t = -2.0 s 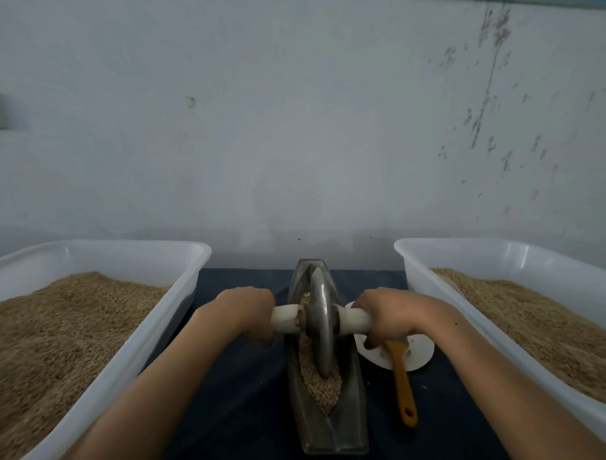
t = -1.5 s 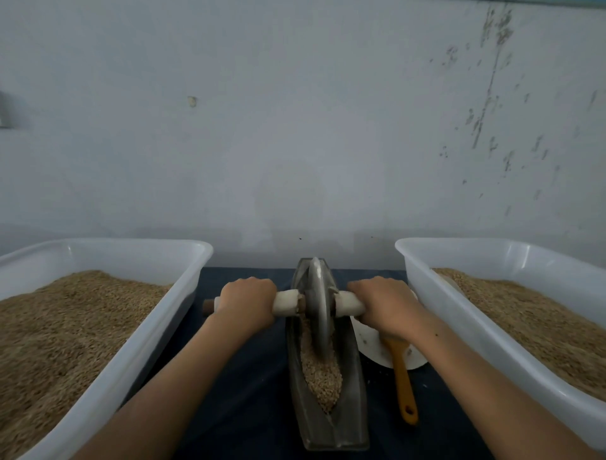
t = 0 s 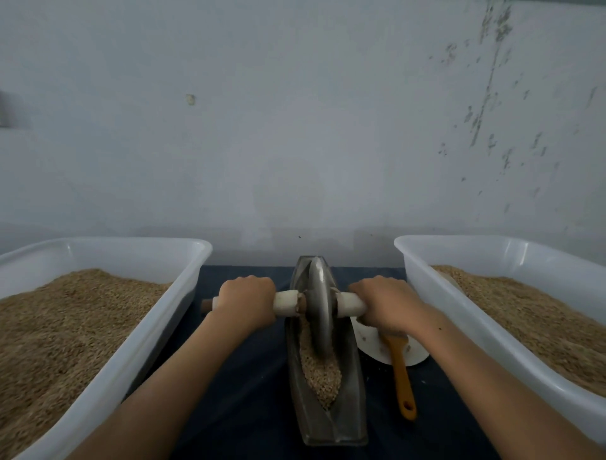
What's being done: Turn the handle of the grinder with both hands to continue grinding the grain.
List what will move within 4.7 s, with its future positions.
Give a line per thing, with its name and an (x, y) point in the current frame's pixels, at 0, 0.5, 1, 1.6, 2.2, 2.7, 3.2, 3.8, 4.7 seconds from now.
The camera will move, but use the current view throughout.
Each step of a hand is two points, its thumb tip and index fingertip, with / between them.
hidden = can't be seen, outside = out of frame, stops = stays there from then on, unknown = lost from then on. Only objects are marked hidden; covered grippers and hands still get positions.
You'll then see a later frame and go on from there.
left hand: (268, 311)/(265, 293) (270, 297)/(270, 285) (264, 334)/(260, 317) (265, 331)/(264, 311) (270, 306)/(268, 290) (271, 304)/(268, 290) (266, 334)/(264, 311) (267, 322)/(265, 301) (265, 334)/(264, 310)
right hand: (356, 312)/(349, 305) (357, 298)/(352, 297) (363, 332)/(352, 314) (364, 331)/(352, 314) (360, 312)/(350, 304) (359, 308)/(351, 303) (367, 340)/(352, 320) (361, 320)/(350, 308) (364, 334)/(349, 315)

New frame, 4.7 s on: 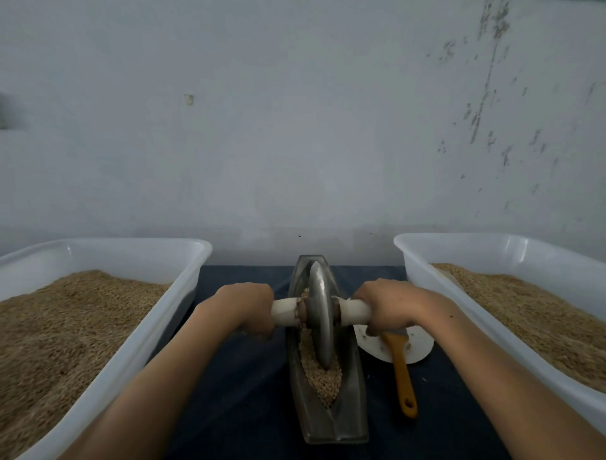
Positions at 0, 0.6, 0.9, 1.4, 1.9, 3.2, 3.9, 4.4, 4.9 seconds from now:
metal grinding wheel with axle handles: (321, 311) (321, 308) (320, 301) (320, 311) (319, 297) (318, 298) (320, 299) (321, 313) (320, 304)
left hand: (266, 333)/(264, 310) (269, 323)/(266, 302) (271, 304)/(271, 290) (267, 329)/(269, 306) (272, 298)/(273, 286) (274, 299)/(275, 288) (273, 301)/(272, 288) (267, 332)/(264, 313) (270, 314)/(268, 297)
right hand: (364, 332)/(350, 314) (363, 327)/(350, 310) (359, 311)/(350, 305) (365, 334)/(351, 313) (354, 304)/(348, 299) (357, 300)/(350, 298) (358, 303)/(350, 299) (367, 335)/(351, 317) (363, 319)/(352, 308)

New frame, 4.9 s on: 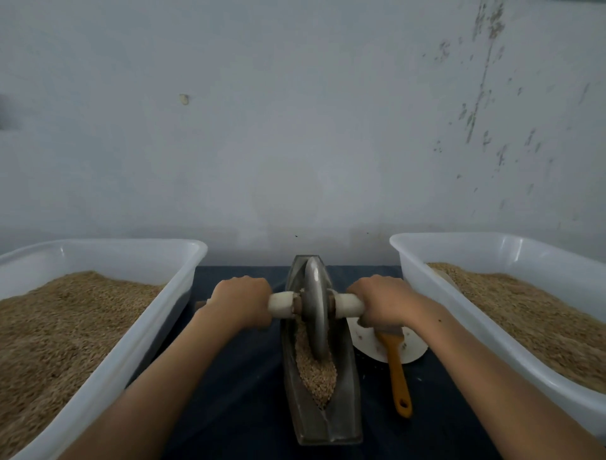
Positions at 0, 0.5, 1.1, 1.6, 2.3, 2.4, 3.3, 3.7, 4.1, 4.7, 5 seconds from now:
left hand: (266, 315)/(263, 298) (268, 295)/(269, 285) (266, 306)/(265, 291) (260, 333)/(258, 316) (259, 337)/(257, 321) (261, 330)/(259, 312) (265, 308)/(264, 293) (262, 335)/(260, 315) (266, 299)/(267, 287) (266, 301)/(267, 288) (265, 318)/(264, 298)
right hand: (359, 319)/(348, 308) (352, 298)/(345, 295) (356, 306)/(347, 301) (364, 337)/(350, 317) (363, 337)/(349, 318) (363, 332)/(350, 316) (353, 301)/(346, 299) (363, 336)/(348, 316) (352, 300)/(345, 297) (353, 302)/(344, 299) (357, 317)/(346, 306)

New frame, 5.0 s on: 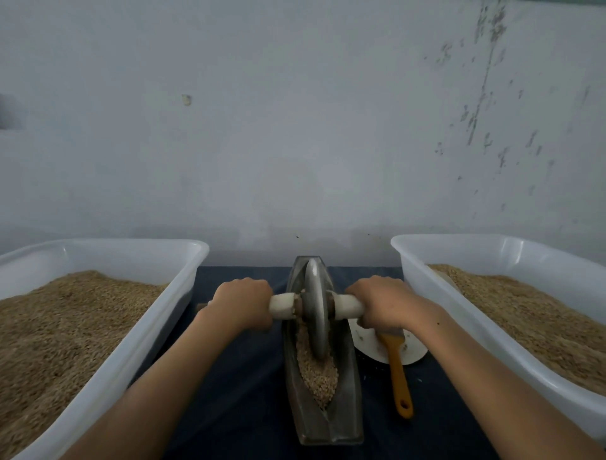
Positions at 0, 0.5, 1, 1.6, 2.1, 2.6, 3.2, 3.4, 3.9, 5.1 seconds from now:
left hand: (266, 319)/(265, 299) (272, 297)/(270, 287) (265, 326)/(265, 306) (262, 338)/(260, 330) (269, 297)/(270, 287) (266, 306)/(266, 294) (263, 327)/(263, 308) (270, 293)/(271, 283) (264, 327)/(263, 306) (268, 320)/(265, 300)
right hand: (358, 318)/(348, 307) (354, 299)/(347, 297) (361, 335)/(348, 318) (361, 334)/(347, 315) (354, 303)/(346, 298) (354, 306)/(345, 301) (360, 330)/(348, 315) (353, 298)/(349, 296) (361, 327)/(348, 315) (360, 327)/(347, 311)

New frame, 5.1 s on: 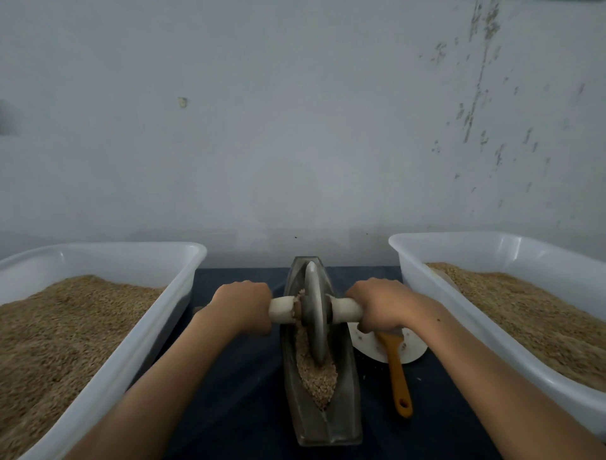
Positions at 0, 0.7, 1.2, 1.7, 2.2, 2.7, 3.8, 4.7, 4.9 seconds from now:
metal grinding wheel with axle handles: (315, 310) (316, 310) (315, 299) (316, 309) (315, 313) (315, 299) (317, 313) (314, 297) (315, 300)
left hand: (266, 322)/(264, 302) (267, 323)/(266, 302) (272, 299)/(271, 288) (266, 318)/(266, 300) (263, 336)/(265, 312) (265, 297)/(267, 287) (261, 332)/(259, 309) (267, 299)/(267, 288) (266, 303)/(265, 291)
right hand: (359, 327)/(345, 311) (357, 327)/(344, 312) (350, 301)/(344, 299) (357, 322)/(344, 310) (359, 331)/(348, 313) (347, 300)/(344, 297) (360, 334)/(345, 316) (350, 297)/(344, 295) (352, 305)/(343, 301)

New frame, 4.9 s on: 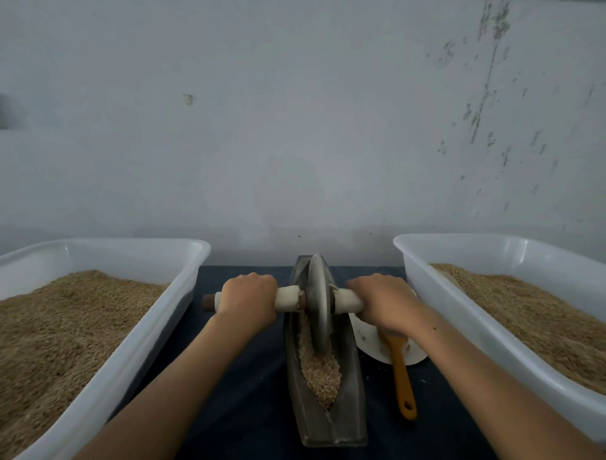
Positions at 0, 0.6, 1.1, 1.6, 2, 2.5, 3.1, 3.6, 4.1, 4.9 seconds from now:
left hand: (269, 301)/(269, 289) (273, 293)/(272, 282) (271, 309)/(271, 294) (269, 327)/(273, 304) (272, 296)/(272, 289) (271, 311)/(272, 295) (272, 325)/(271, 302) (272, 310)/(272, 293) (273, 295)/(275, 286) (273, 298)/(273, 288)
right hand: (356, 305)/(347, 300) (355, 295)/(350, 294) (360, 315)/(349, 306) (363, 332)/(350, 313) (350, 293)/(345, 288) (360, 318)/(349, 309) (362, 327)/(348, 311) (358, 305)/(349, 302) (354, 291)/(349, 292) (353, 294)/(347, 292)

